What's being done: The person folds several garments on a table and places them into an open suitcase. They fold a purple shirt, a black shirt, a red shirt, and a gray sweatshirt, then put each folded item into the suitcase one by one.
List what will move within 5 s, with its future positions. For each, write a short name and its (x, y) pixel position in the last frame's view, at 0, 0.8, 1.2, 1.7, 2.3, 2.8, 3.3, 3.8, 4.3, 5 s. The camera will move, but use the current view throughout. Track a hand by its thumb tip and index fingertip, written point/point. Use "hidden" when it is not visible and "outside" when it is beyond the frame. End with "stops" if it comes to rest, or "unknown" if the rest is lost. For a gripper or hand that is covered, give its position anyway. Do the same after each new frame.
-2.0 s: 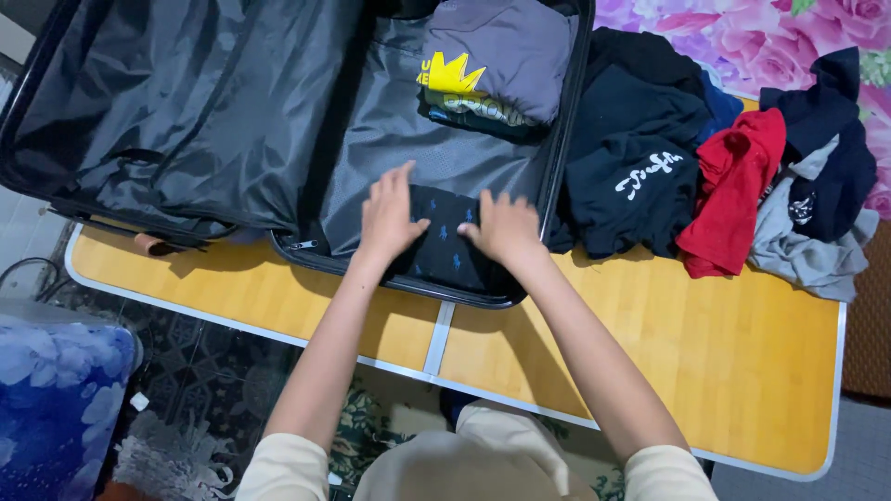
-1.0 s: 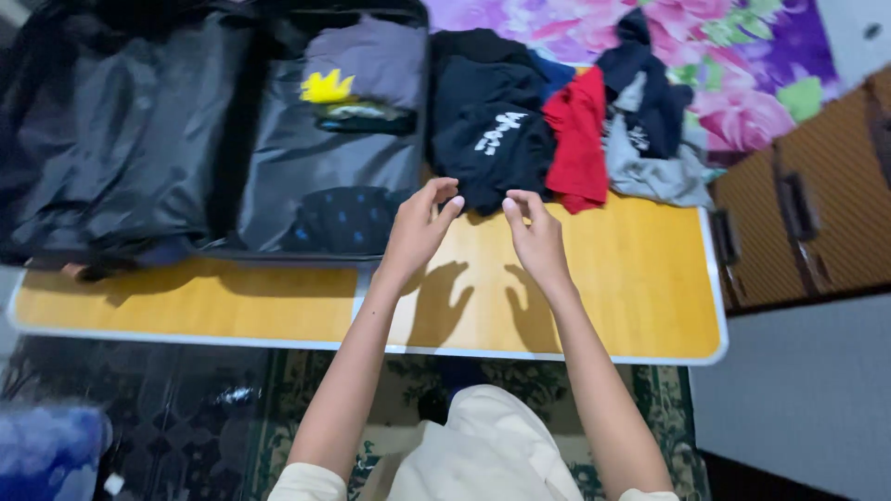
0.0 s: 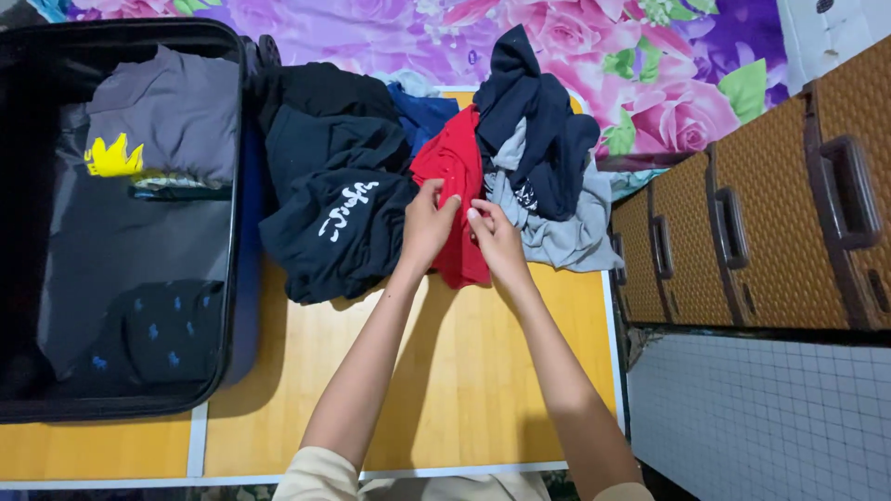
red t-shirt: (454, 188) (441, 286) (428, 338) (440, 334) (450, 329) (437, 314) (447, 315) (436, 315) (426, 320) (387, 369)
gray sweatshirt: (557, 230) (557, 230) (557, 230) (547, 250) (514, 225) (507, 213) (515, 219) (533, 174) (526, 218) (503, 220)
navy garment with white logo: (536, 125) (536, 125) (536, 125) (484, 187) (483, 157) (483, 144) (473, 151) (538, 99) (514, 142) (510, 120)
left hand: (453, 198)/(438, 180) (392, 311)/(386, 259) (387, 303)/(392, 293) (448, 281)/(454, 256) (433, 288)/(421, 283) (424, 272)/(412, 259) (451, 254)/(419, 230) (430, 277)/(425, 257) (422, 276)/(397, 250) (347, 353)/(354, 330)
right hand: (470, 212)/(471, 206) (449, 299)/(428, 282) (446, 316)/(444, 310) (492, 298)/(524, 238) (517, 226)/(535, 176) (503, 210)/(532, 169) (498, 222)/(522, 177) (525, 193)/(552, 158) (492, 256)/(501, 213) (387, 359)/(402, 352)

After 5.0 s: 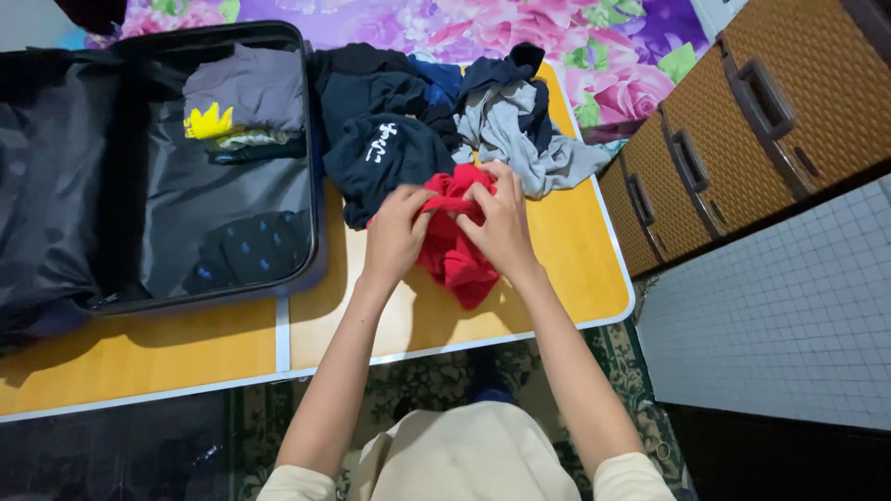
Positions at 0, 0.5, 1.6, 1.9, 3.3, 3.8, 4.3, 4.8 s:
red t-shirt: (457, 234) (408, 273) (449, 246) (431, 242) (471, 238) (461, 201) (469, 189) (509, 161)
left hand: (432, 208)/(434, 192) (397, 224)/(374, 221) (386, 195)/(375, 178) (372, 194)/(379, 186) (409, 176)/(416, 165) (455, 159)/(433, 146) (473, 137)/(468, 153) (487, 121)/(471, 109)
right hand: (460, 214)/(473, 199) (411, 267)/(436, 224) (524, 230)/(539, 221) (521, 237)/(516, 220) (499, 212)/(516, 161) (486, 121)/(458, 116) (536, 105)/(500, 84) (593, 81)/(568, 73)

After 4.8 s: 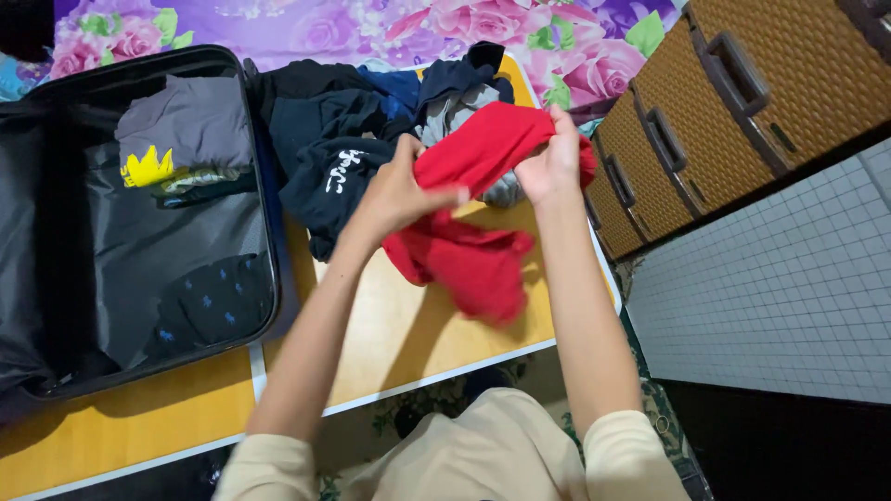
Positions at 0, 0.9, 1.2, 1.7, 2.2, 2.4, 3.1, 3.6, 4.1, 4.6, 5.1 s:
red t-shirt: (473, 202) (479, 204) (462, 245) (482, 122) (472, 256) (477, 279) (457, 304) (440, 310) (424, 251) (436, 254) (441, 216)
left hand: (442, 168)/(423, 154) (439, 169)/(429, 155) (420, 250)/(415, 228) (413, 147)/(424, 125) (414, 312)/(434, 277) (415, 344)/(416, 317) (399, 283)/(357, 260) (358, 244)/(344, 240) (322, 212)/(307, 168) (373, 216)/(364, 192) (347, 143)/(338, 138)
right hand: (556, 102)/(528, 95) (549, 152)/(527, 141) (468, 234)/(477, 217) (522, 139)/(514, 127) (545, 279)/(546, 269) (577, 302)/(564, 301) (473, 304)/(491, 311) (460, 223)/(464, 212) (519, 172)/(526, 134) (503, 171)/(512, 147) (524, 111)/(532, 99)

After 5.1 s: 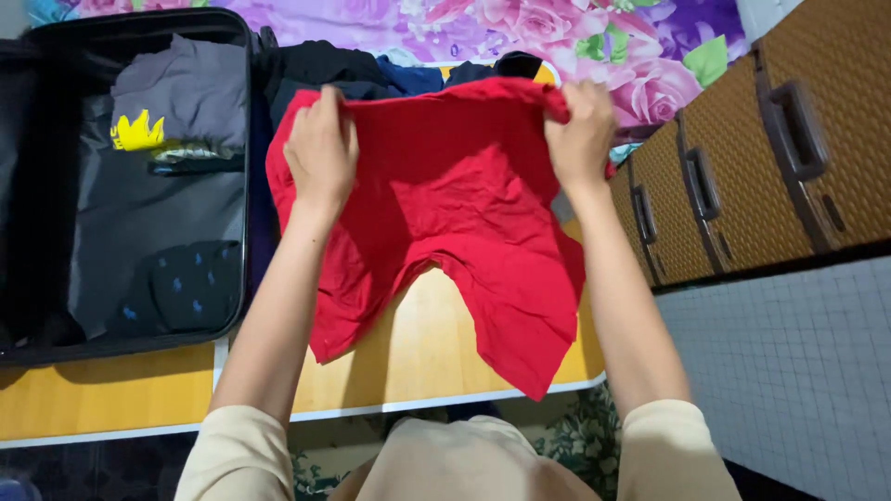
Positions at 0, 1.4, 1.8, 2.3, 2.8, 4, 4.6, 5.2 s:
red t-shirt: (439, 209) (439, 267) (445, 262) (447, 260) (445, 267) (465, 281) (458, 285) (471, 279)
left hand: (345, 110)/(337, 103) (431, 312)/(423, 297) (376, 321)/(385, 303) (400, 324)/(399, 303) (471, 307)/(468, 297) (347, 253)/(299, 250) (323, 301)/(331, 294) (353, 321)/(342, 318)
right hand: (554, 106)/(565, 93) (484, 359)/(497, 338) (486, 294)/(508, 264) (497, 304)/(500, 271) (504, 284)/(502, 272) (477, 305)/(480, 282) (452, 311)/(450, 303) (452, 328)/(454, 314)

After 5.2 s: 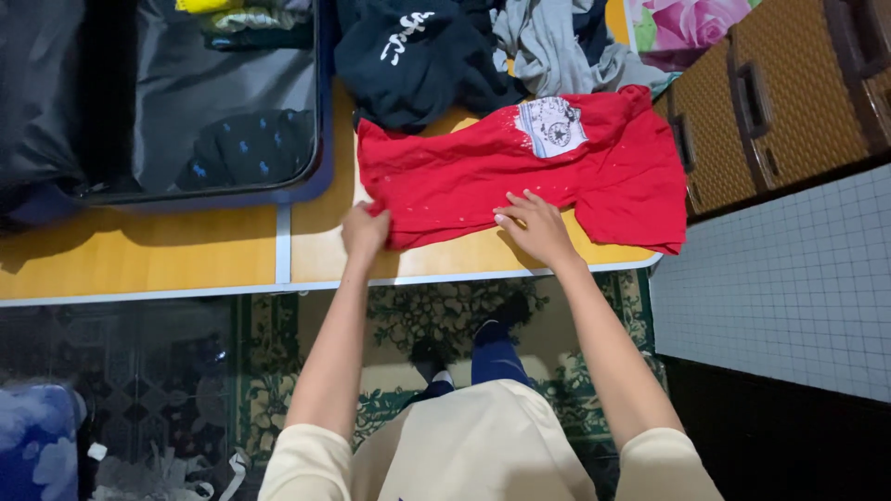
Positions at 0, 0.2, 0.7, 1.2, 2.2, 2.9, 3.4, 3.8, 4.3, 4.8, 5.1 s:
red t-shirt: (518, 174) (512, 178) (516, 191) (502, 190) (504, 192) (504, 182) (496, 192) (484, 194) (492, 184) (469, 176) (473, 185)
left hand: (397, 213)/(385, 213) (391, 214)/(382, 181) (587, 270)/(589, 228) (618, 289)/(628, 229) (586, 202)/(570, 183) (413, 191)/(391, 159) (354, 181)/(349, 185) (366, 186)/(332, 149) (368, 216)/(362, 215) (426, 159)/(410, 136) (428, 159)/(442, 169)
right hand: (497, 219)/(498, 210) (503, 214)/(502, 206) (624, 218)/(622, 214) (658, 228)/(647, 238) (671, 162)/(646, 169) (470, 222)/(486, 173) (475, 254)/(480, 195) (459, 224)/(469, 183) (378, 241)/(384, 195) (438, 161)/(406, 158) (490, 150)/(461, 165)

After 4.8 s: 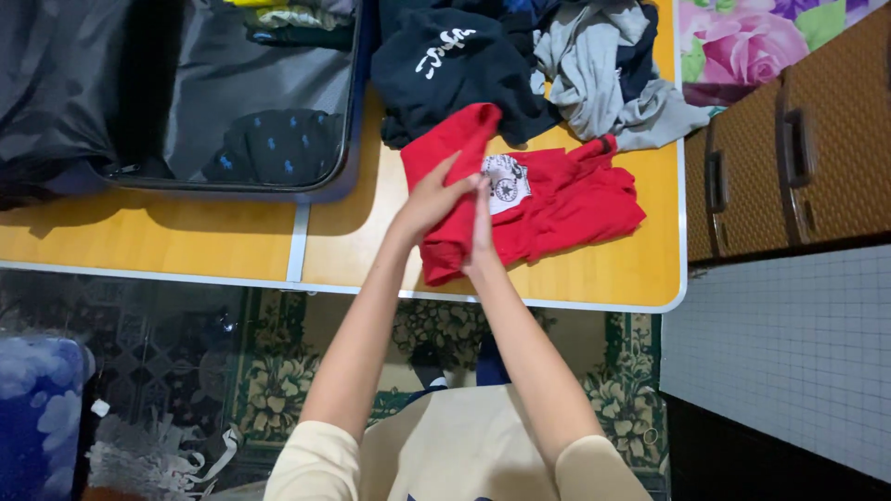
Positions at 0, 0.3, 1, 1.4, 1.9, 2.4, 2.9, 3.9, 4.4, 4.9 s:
red t-shirt: (515, 198) (517, 207) (510, 218) (517, 216) (500, 214) (549, 190) (548, 184) (493, 148) (505, 203) (500, 213)
left hand: (475, 177)/(461, 149) (478, 178)/(488, 188) (409, 212)/(416, 224) (436, 208)/(423, 200) (520, 213)/(508, 180) (551, 173)/(521, 147) (545, 167)/(522, 139) (522, 202)/(553, 164) (471, 206)/(452, 196) (435, 219)/(444, 219)
right hand: (486, 178)/(452, 169) (541, 175)/(507, 184) (506, 218)/(502, 201) (456, 236)/(474, 199) (556, 185)/(510, 179) (571, 151)/(578, 135) (566, 148)/(594, 142) (558, 149)/(530, 143) (551, 189)/(566, 199) (564, 200)/(563, 210)

